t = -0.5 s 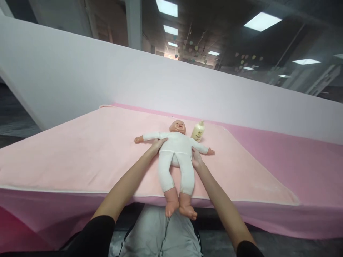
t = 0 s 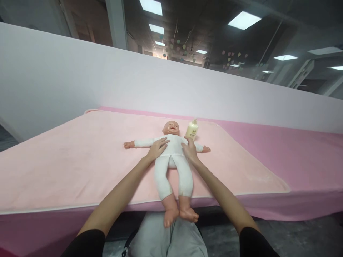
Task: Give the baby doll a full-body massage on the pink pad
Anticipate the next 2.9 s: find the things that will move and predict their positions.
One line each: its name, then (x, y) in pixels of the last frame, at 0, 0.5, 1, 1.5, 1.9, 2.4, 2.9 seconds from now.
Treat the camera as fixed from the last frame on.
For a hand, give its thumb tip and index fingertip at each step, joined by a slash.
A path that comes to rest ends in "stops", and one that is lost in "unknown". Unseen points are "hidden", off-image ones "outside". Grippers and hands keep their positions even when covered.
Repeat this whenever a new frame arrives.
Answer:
left hand: (168, 146)/(171, 142) (178, 142)/(174, 142) (199, 137)/(199, 134) (174, 116)/(174, 114) (174, 125)/(173, 121) (170, 126)/(171, 121) (170, 125)/(171, 122)
right hand: (183, 144)/(184, 137) (204, 117)/(205, 114) (201, 118)/(200, 117) (182, 116)/(181, 115) (175, 125)/(175, 123) stops

